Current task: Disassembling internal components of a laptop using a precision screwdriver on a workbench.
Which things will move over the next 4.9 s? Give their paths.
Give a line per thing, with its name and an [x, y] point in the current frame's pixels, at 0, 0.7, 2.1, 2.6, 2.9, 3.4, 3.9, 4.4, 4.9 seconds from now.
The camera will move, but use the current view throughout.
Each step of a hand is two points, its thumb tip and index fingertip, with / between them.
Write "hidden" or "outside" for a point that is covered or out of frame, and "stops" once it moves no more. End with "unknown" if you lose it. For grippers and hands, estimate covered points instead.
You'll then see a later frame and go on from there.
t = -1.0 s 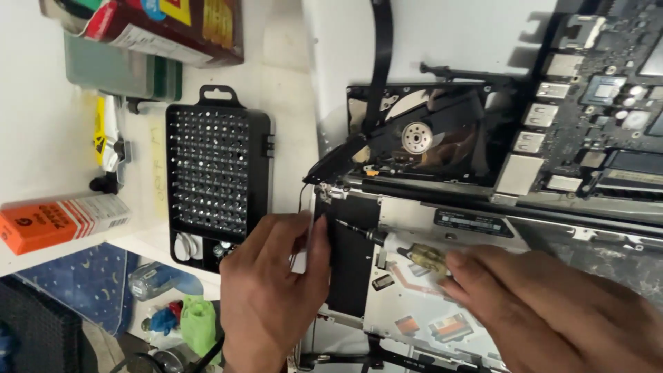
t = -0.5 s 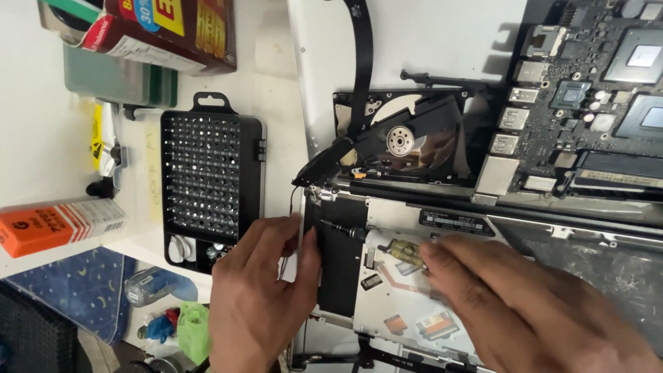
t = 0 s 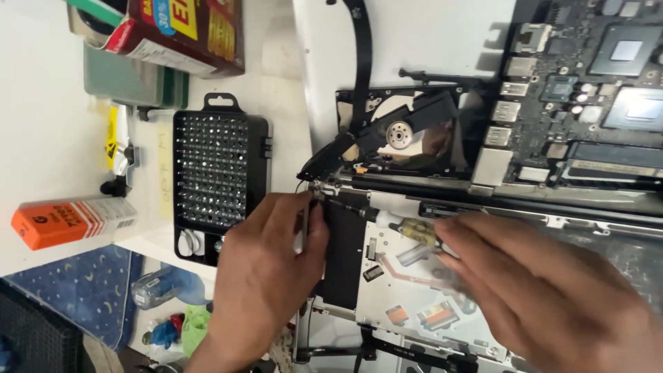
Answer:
precision screwdriver with taped white handle: [418, 231] [400, 242] [402, 238] [404, 230] [404, 237] [399, 232] [401, 238] [404, 232] [400, 237]
left hand: [318, 211]/[310, 198] [321, 239]/[318, 208] [321, 230]/[317, 211] [323, 229]/[318, 209] [322, 226]/[316, 210] [323, 226]/[317, 208] [323, 221]/[316, 204] stops
right hand: [445, 278]/[452, 228] [448, 289]/[424, 250] [460, 300]/[423, 247] [432, 276]/[427, 229] [443, 273]/[429, 234] [436, 272]/[427, 231] [448, 298]/[427, 237] [448, 274]/[431, 238] [443, 290]/[425, 239]

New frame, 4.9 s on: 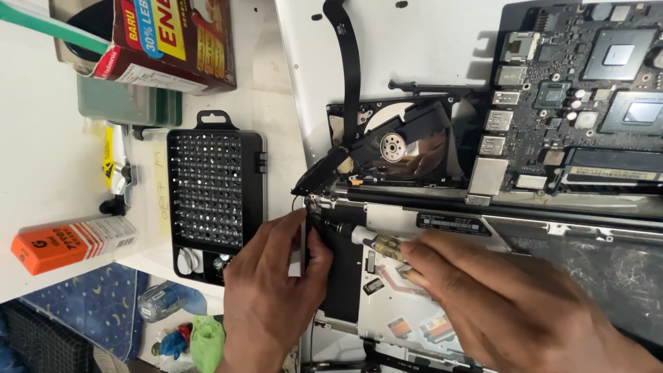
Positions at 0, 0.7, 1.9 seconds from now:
precision screwdriver with taped white handle: [390, 247] [442, 225] [471, 250]
left hand: [314, 230]/[305, 214] [320, 227]/[315, 216] [312, 248]/[295, 222]
right hand: [435, 299]/[413, 249] [468, 256]/[456, 227] [505, 288]/[495, 235]

